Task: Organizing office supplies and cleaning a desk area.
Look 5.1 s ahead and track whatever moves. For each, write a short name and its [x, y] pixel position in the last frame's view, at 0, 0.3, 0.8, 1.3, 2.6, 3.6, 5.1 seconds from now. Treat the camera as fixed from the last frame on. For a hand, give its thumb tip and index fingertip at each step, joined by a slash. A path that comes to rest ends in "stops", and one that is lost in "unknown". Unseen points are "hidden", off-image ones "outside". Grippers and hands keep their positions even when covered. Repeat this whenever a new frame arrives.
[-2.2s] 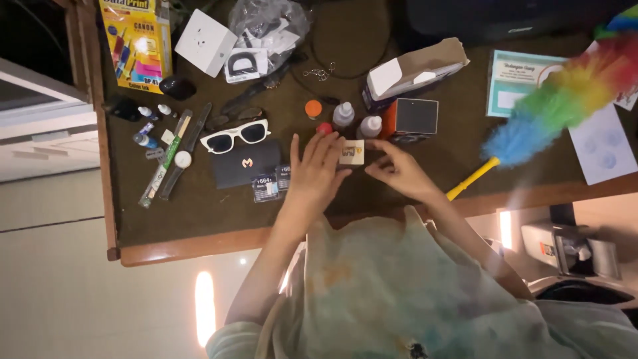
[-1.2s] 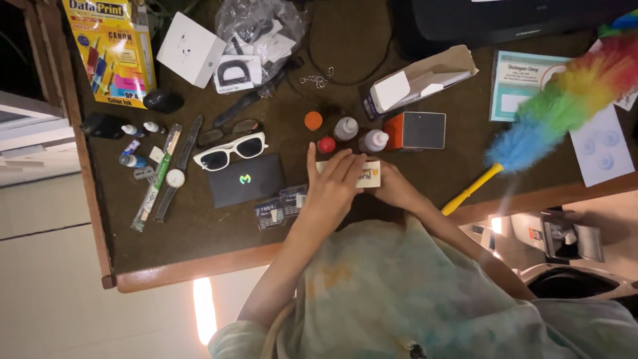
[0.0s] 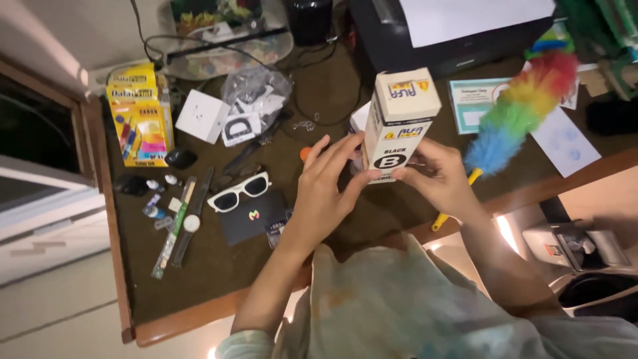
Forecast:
Alfa black ink box: [399, 125] [436, 71] outside hidden hidden hidden hidden
left hand: [376, 174]/[362, 135] [392, 144]/[372, 92] outside unknown
right hand: [395, 172]/[394, 149] [414, 142]/[414, 109] outside outside outside outside outside

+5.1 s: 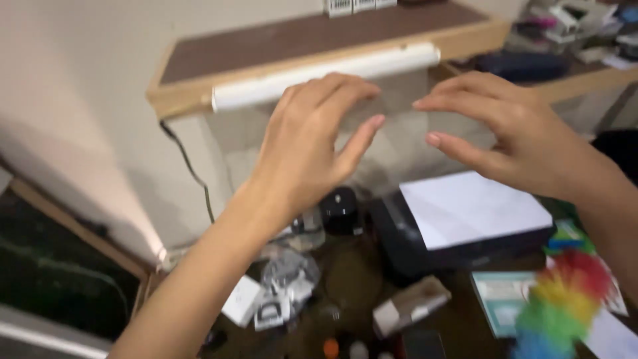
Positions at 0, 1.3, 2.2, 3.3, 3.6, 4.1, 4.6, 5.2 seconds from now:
Alfa magenta ink box: hidden outside outside outside [390, 322] [385, 177] [305, 1] outside
left hand: [376, 123]/[371, 95] outside outside outside outside/[353, 321] [364, 230]/[346, 177] [303, 42]/outside [292, 12]/outside
right hand: [432, 146]/[419, 110] outside outside outside [396, 354]/[395, 330] [391, 219]/[391, 186] [323, 50]/outside [313, 27]/[327, 4]

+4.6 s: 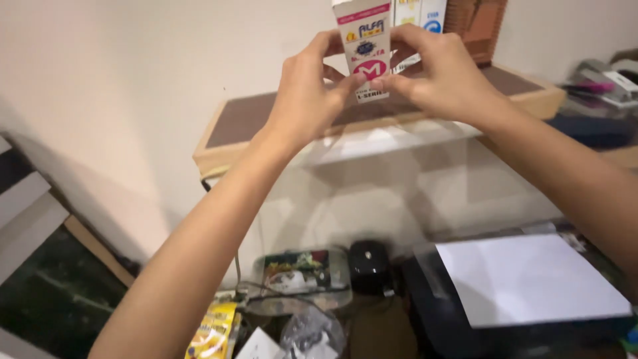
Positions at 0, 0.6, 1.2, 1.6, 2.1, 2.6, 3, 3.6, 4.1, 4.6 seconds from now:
Alfa magenta ink box: [367, 48] [358, 32] [351, 25] [354, 25] [354, 45] stops
left hand: [361, 79]/[350, 37] [346, 57]/[335, 41] [362, 89]/[351, 69] [372, 93]/[349, 74] [344, 98]/[340, 75] outside/[341, 343] outside outside outside outside
right hand: [377, 86]/[379, 44] [362, 69]/[374, 51] [373, 78]/[366, 67] [374, 82]/[368, 67] [412, 134]/[404, 106] [463, 350]/[444, 306] outside outside outside outside

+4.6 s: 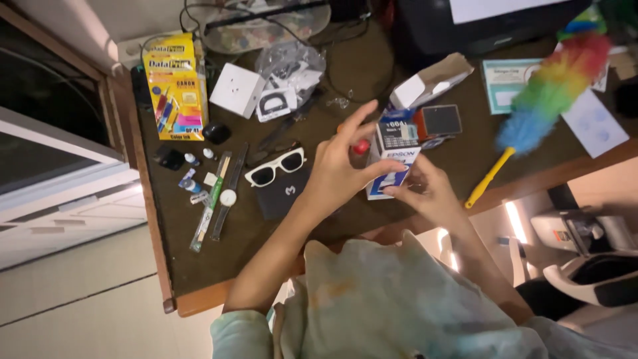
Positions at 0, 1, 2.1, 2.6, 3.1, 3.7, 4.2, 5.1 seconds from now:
Epson 664 ink box: [394, 155] outside hidden hidden hidden hidden hidden hidden
left hand: [400, 168]/[375, 102] [481, 59]/outside unknown
right hand: [391, 190]/[393, 160] [509, 46]/[519, 10] outside outside outside unknown

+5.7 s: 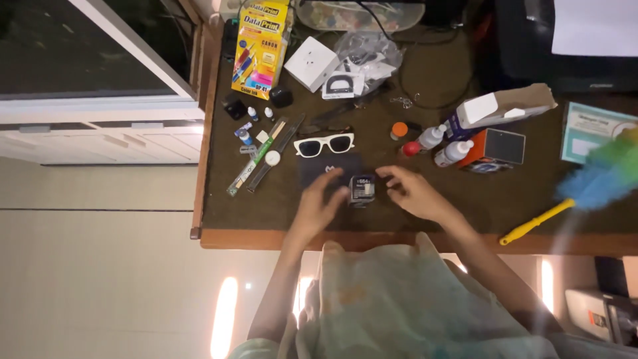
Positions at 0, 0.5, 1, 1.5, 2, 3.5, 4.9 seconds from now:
Epson 664 ink box: [362, 189] [361, 182] [386, 182] [443, 140] outside hidden hidden
left hand: [346, 192]/[338, 170] [354, 199]/[349, 172] [373, 197]/[370, 170] [424, 162]/[423, 121] [558, 9]/outside unknown
right hand: [388, 193]/[379, 171] [370, 206]/[374, 179] [383, 201]/[387, 180] [438, 163]/[442, 138] [589, 9]/outside outside unknown

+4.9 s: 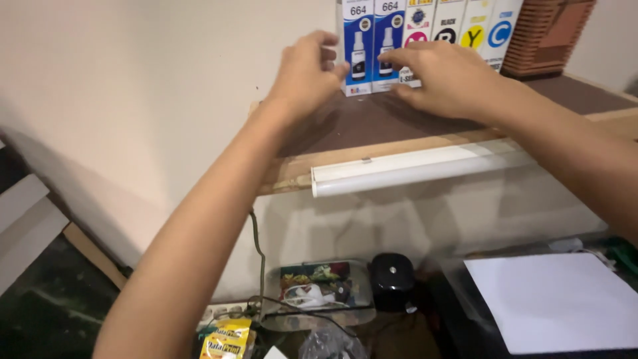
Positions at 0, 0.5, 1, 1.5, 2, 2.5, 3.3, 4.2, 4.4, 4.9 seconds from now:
left hand: [347, 66]/[335, 40] [372, 197]/[365, 155] outside outside outside outside outside outside outside outside
right hand: [396, 91]/[384, 59] [538, 177]/[527, 140] outside outside outside outside outside outside outside outside

